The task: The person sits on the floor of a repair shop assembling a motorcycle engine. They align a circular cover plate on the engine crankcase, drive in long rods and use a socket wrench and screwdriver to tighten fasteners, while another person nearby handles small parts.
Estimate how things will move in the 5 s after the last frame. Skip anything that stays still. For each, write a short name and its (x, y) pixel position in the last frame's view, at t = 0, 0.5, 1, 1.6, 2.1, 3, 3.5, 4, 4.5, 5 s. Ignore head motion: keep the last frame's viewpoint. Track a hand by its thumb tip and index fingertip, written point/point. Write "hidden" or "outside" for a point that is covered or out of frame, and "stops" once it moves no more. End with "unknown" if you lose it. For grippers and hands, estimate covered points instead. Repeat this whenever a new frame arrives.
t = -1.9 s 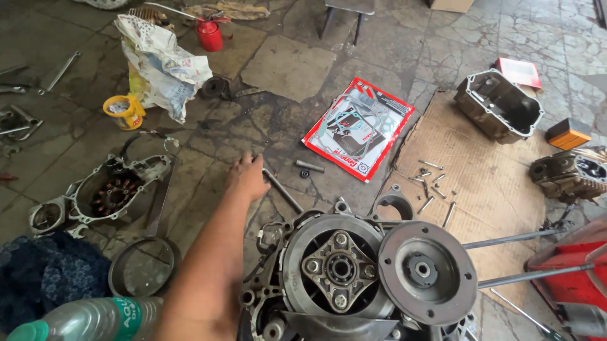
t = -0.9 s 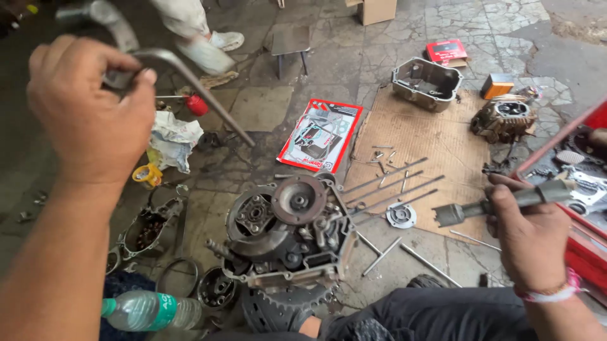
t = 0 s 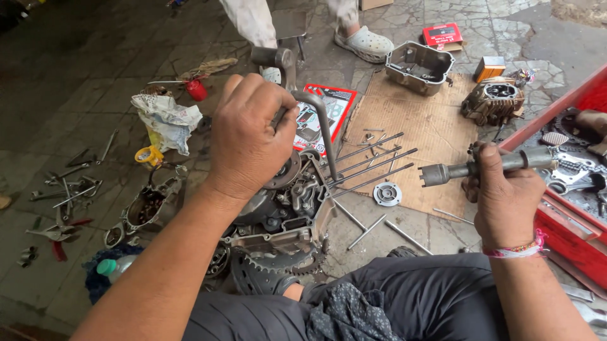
bent metal kick-start lever: (315, 100) (325, 99) (324, 112) (329, 141) (335, 154) stops
castle-nut socket wrench with long handle: (484, 167) (483, 167) (479, 169) (474, 172) (465, 177) (292, 112) (270, 124) (263, 132) (269, 123) (267, 127)
left hand: (292, 109)/(286, 108) (303, 109)/(295, 107) (309, 115)/(306, 72) (311, 141)/(327, 114) (318, 145)/(328, 142) (299, 190)/(268, 149) (289, 188)/(263, 149) (290, 188)/(268, 155) stops
right hand: (487, 146)/(477, 155) (485, 148)/(474, 151) (478, 149)/(469, 151) (473, 153)/(464, 153) (463, 161)/(458, 155) (285, 125)/(286, 122) (265, 138)/(263, 133) (246, 136)/(253, 132) (252, 123)/(258, 121) (250, 128)/(261, 128)

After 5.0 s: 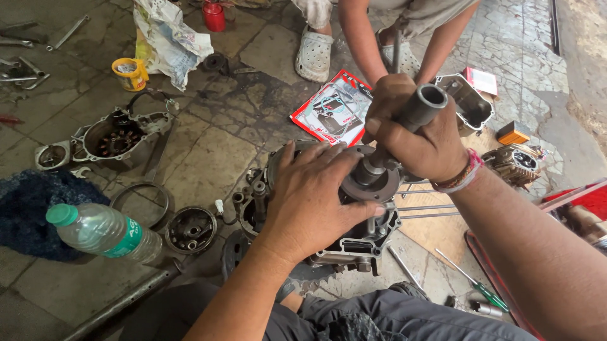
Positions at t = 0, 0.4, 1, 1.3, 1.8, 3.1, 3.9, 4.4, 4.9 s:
castle-nut socket wrench with long handle: (398, 135) (392, 134) (388, 134) (389, 131) (383, 137) (392, 132) (393, 127) (393, 131) (395, 145)
left hand: (380, 213)/(356, 159) (381, 212)/(358, 154) (380, 211)/(343, 146) (382, 210)/(343, 142) (380, 213)/(343, 144) (271, 183)/(266, 160) (278, 174)/(269, 178) (380, 222)/(315, 154) (389, 211)/(353, 148)
right hand: (376, 126)/(383, 131) (369, 129)/(378, 125) (374, 158)/(373, 127) (361, 139)/(411, 155) (357, 160)/(385, 168) (365, 144)/(352, 142) (364, 124)/(370, 109) (360, 125)/(368, 125) (363, 143)/(381, 163)

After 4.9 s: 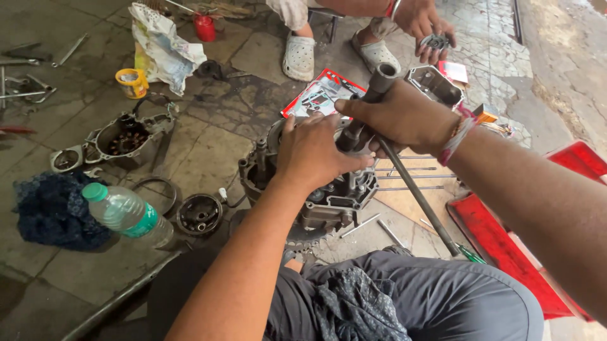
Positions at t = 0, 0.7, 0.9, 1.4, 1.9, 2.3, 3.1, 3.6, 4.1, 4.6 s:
castle-nut socket wrench with long handle: (366, 106) (372, 104) (367, 104) (357, 103) (358, 101) (368, 96) (363, 93) (359, 87) stops
left hand: (368, 163)/(336, 119) (365, 163)/(332, 111) (364, 163)/(334, 111) (364, 164)/(332, 119) (366, 161)/(334, 119) (398, 79)/(354, 37) (388, 81)/(375, 87) (383, 76)/(376, 84) (382, 78)/(372, 80) (387, 78)/(371, 83)
right hand: (341, 106)/(357, 123) (358, 117)/(357, 110) (351, 116)/(350, 109) (340, 119)/(348, 110) (338, 119)/(375, 114) (360, 116)/(370, 102) (401, 103)/(418, 91) (408, 89)/(420, 88) (406, 95)/(425, 86) (408, 94)/(430, 86)

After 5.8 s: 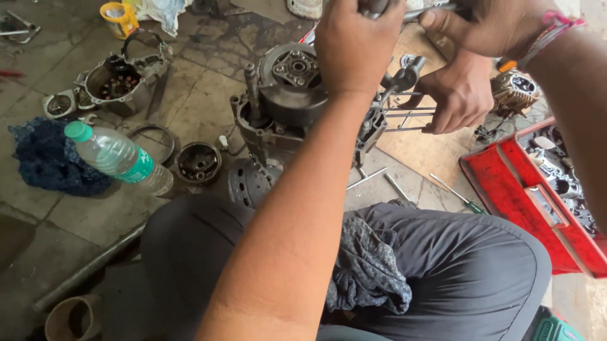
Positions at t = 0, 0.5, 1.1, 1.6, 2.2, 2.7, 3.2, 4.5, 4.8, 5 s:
castle-nut socket wrench with long handle: (372, 11) (378, 15) (378, 14) (374, 17) (380, 23) (382, 24) (380, 15) (409, 35) (413, 39) (413, 39)
left hand: outside/(377, 1) outside/(377, 20) outside/(379, 4) outside/(382, 7) outside/(383, 7) outside/(389, 13) (398, 7)/(385, 19) outside/(381, 14) outside/(384, 12) outside/(390, 12)
right hand: (425, 24)/(440, 11) (425, 39)/(462, 37) (430, 39)/(471, 38) (428, 47)/(466, 52) (434, 50)/(473, 65) (440, 47)/(472, 62) (450, 50)/(457, 48) (447, 54)/(477, 66) (451, 62)/(482, 81) (449, 64)/(484, 84)

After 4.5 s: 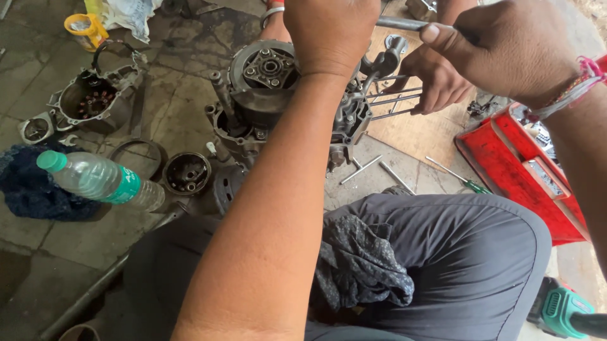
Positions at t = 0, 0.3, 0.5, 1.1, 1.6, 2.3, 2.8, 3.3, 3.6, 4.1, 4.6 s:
castle-nut socket wrench with long handle: (384, 22) (388, 27) (388, 27) (382, 32) (335, 10) (329, 13) (456, 120) (415, 156) stops
left hand: outside outside outside outside outside/(348, 4) (342, 94)/(301, 33) (338, 94)/(307, 46) (339, 98)/(310, 51) (339, 100)/(310, 54) (340, 102)/(308, 53) (336, 104)/(308, 59)
right hand: (429, 38)/(464, 47) (434, 46)/(471, 62) (433, 48)/(473, 66) (421, 66)/(468, 98) (410, 61)/(448, 76) (308, 37)/(366, 36) (451, 115)/(451, 124) (415, 141)/(415, 160) (436, 107)/(438, 125) (390, 38)/(385, 31) (371, 95)/(374, 65)

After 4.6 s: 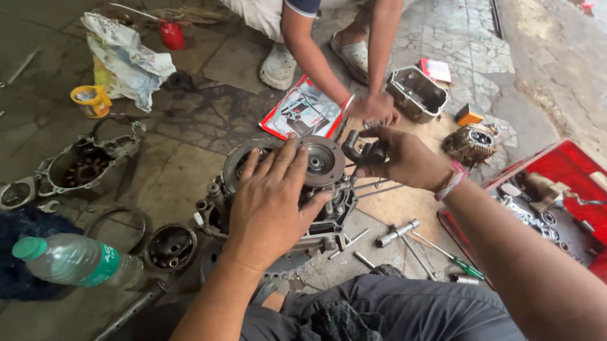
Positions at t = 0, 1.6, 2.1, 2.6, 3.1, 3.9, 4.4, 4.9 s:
bent metal kick-start lever: (365, 154) (553, 168) (444, 215) (408, 222) (413, 226) stops
dark grey patterned rag: (346, 322) (346, 322) (346, 322) (346, 322) (346, 322) (328, 324) (404, 279) (456, 244)
left hand: (328, 196)/(301, 149) (329, 188)/(306, 150) (328, 187)/(304, 148) (339, 182)/(298, 125) (348, 179)/(311, 130) (344, 192)/(299, 128) (391, 234)/(401, 227) (451, 296)/(446, 275)
right hand: (361, 177)/(363, 146) (512, 90)/(513, 84) (433, 209)/(446, 215) (416, 222)/(426, 216) (415, 218)/(409, 212) (353, 330)/(338, 317) (425, 284)/(418, 258) (467, 246)/(457, 232)

